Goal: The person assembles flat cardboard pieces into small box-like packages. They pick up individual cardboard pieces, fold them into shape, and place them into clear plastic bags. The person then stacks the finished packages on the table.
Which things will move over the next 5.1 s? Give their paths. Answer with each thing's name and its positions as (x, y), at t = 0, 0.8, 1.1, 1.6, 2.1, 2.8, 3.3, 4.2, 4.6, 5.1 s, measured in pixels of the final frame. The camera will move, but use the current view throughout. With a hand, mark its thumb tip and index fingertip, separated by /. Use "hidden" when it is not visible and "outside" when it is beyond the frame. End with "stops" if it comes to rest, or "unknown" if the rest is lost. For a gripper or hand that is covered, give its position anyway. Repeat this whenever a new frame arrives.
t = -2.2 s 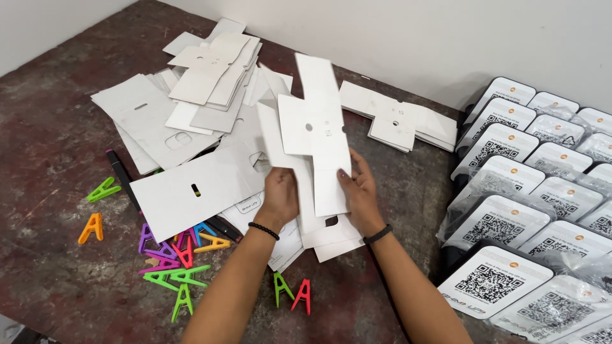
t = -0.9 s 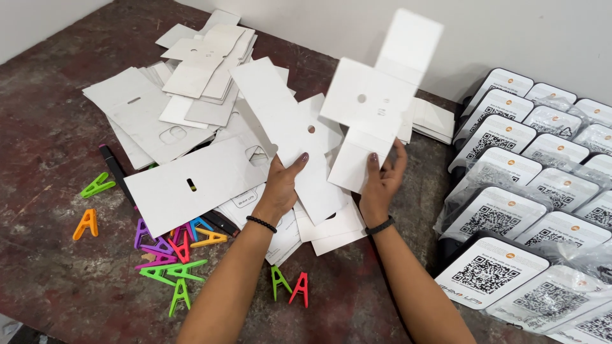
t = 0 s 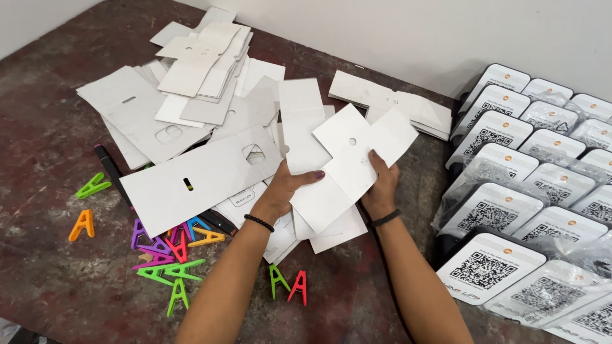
thin bunch of white T-shaped cardboard pieces: (339, 164) (324, 149) (308, 147) (275, 145) (276, 129) (271, 128) (274, 128) (285, 135) (311, 139) (318, 139)
left hand: (321, 175)/(312, 152) (294, 150)/(288, 142) (298, 150)/(289, 140) (300, 150)/(294, 142) (300, 149)/(297, 142) (284, 145)/(288, 138) (286, 151)/(287, 143) (274, 143)/(270, 135) (271, 142)/(267, 136) (279, 143)/(276, 137)
right hand: (381, 152)/(375, 146) (387, 155)/(377, 153) (380, 154)/(394, 143) (355, 158)/(359, 148) (340, 162)/(346, 158) (332, 171)/(341, 176) (336, 179)/(341, 180) (363, 154)/(372, 148) (382, 152)/(390, 149) (392, 150)/(399, 144)

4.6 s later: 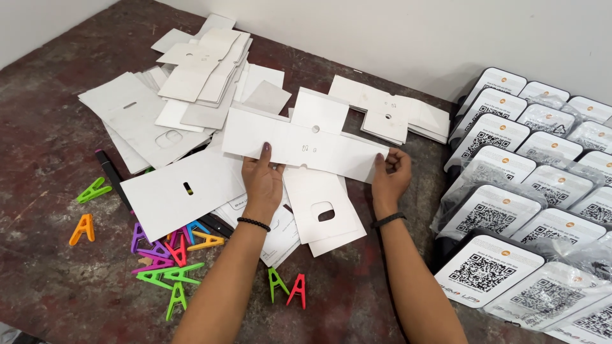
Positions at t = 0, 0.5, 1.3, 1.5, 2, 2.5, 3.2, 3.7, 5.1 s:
thin bunch of white T-shaped cardboard pieces: (309, 142) (316, 143) (316, 144) (316, 145) (318, 144) (318, 200) (317, 182) (316, 181) (377, 109)
left hand: (269, 145)/(265, 140) (277, 147)/(274, 141) (287, 150)/(283, 137) (293, 152)/(292, 140) (291, 151)/(289, 140) (301, 171)/(306, 162) (318, 176)/(316, 147) (312, 183)/(306, 140) (300, 111)/(303, 103)
right hand: (380, 155)/(388, 152) (389, 152)/(396, 147) (391, 154)/(390, 152) (392, 156)/(390, 152) (389, 158)/(387, 153) (410, 159)/(369, 147) (347, 172)/(360, 140) (351, 169)/(345, 154) (412, 134)/(411, 128)

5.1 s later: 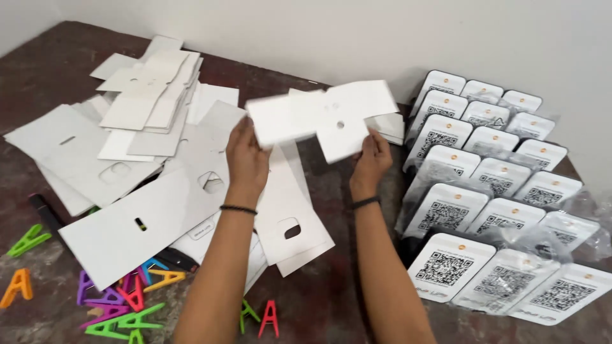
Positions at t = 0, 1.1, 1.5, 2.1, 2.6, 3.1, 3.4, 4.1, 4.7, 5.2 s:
thin bunch of white T-shaped cardboard pieces: (333, 115) (350, 110) (350, 112) (350, 113) (348, 112) (349, 111) (349, 109) (350, 105) (347, 109) (345, 111)
left hand: (255, 125)/(259, 116) (335, 150)/(323, 124) (333, 146)/(322, 123) (336, 148)/(326, 125) (333, 146)/(325, 124) (323, 144)/(329, 129) (323, 143)/(328, 128) (321, 144)/(324, 124) (323, 144)/(324, 124) (323, 141)/(318, 119)
right hand: (371, 136)/(370, 130) (362, 132)/(366, 129) (364, 136)/(374, 131) (363, 140)/(369, 134) (353, 140)/(355, 145) (344, 146)/(346, 145) (344, 146)/(347, 141) (359, 142)/(373, 130) (358, 142)/(366, 134) (356, 135)/(376, 119)

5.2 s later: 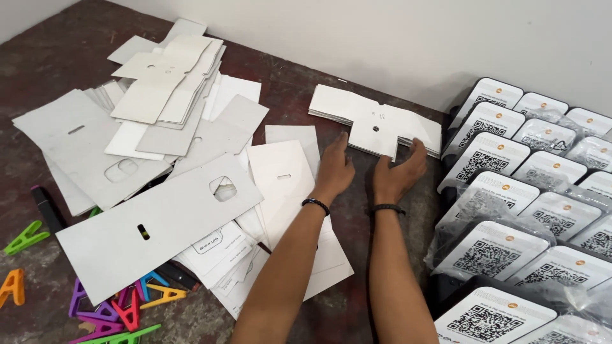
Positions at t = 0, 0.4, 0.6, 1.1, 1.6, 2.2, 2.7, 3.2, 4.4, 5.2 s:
thick stack of white T-shaped cardboard pieces: (164, 75) (164, 75) (164, 75) (164, 75) (164, 75) (204, 100) (232, 164) (249, 156) (284, 168) (275, 167)
left hand: (348, 157)/(345, 132) (313, 147)/(316, 130) (276, 161)/(273, 146) (208, 161)/(200, 151) (151, 125)/(123, 115) (204, 148)/(189, 144) (204, 185)/(197, 183) (227, 196)/(227, 193) (262, 218)/(261, 221) (265, 216)/(260, 181)
right hand: (388, 155)/(413, 139) (332, 166)/(336, 154) (328, 173)/(332, 161) (264, 188)/(263, 175) (189, 134)/(193, 113) (230, 119)/(242, 139) (236, 219)/(268, 179) (263, 204)/(287, 180) (293, 200)/(318, 191) (280, 210)/(283, 224)

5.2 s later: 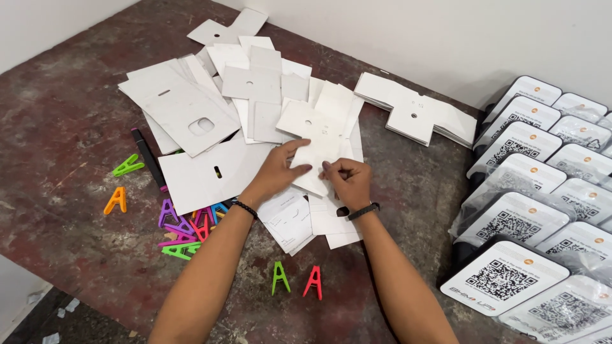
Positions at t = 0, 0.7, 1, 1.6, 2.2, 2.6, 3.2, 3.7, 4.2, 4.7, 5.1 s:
thick stack of white T-shaped cardboard pieces: (323, 132) (348, 132) (334, 136) (333, 133) (325, 123) (323, 122) (362, 90) (414, 88) (413, 103) stops
left hand: (313, 168)/(312, 139) (317, 169)/(297, 117) (296, 139)/(300, 126) (296, 138)/(302, 133) (291, 135)/(296, 129) (290, 135)/(296, 130) (333, 111)/(334, 106) (401, 122)/(395, 114) (397, 124)/(382, 104) (398, 129)/(386, 108) (398, 127)/(385, 108)
right hand: (326, 166)/(327, 177) (359, 146)/(367, 133) (345, 150)/(352, 133) (350, 146)/(344, 150) (348, 148)/(341, 154) (350, 147)/(341, 152) (417, 162)/(408, 134) (445, 127)/(451, 125) (443, 131)/(448, 128) (450, 128)/(448, 128) (450, 126)/(455, 128)

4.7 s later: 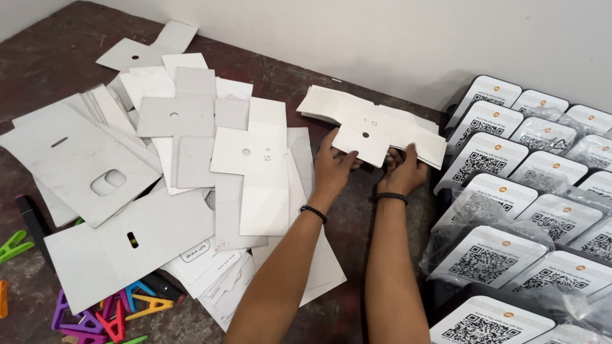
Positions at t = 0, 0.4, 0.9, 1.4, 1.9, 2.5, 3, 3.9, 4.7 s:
left hand: (355, 153)/(341, 129) (356, 151)/(340, 129) (353, 151)/(337, 128) (350, 153)/(339, 130) (354, 156)/(345, 136) (360, 163)/(343, 132) (361, 161)/(342, 134) (364, 162)/(345, 134) (352, 152)/(339, 128)
right hand: (413, 146)/(411, 146) (412, 145)/(417, 145) (414, 148)/(410, 144) (411, 152)/(420, 148) (405, 150)/(418, 140) (390, 152)/(398, 140) (384, 148)/(397, 139) (367, 154)/(390, 144) (412, 146)/(429, 136)

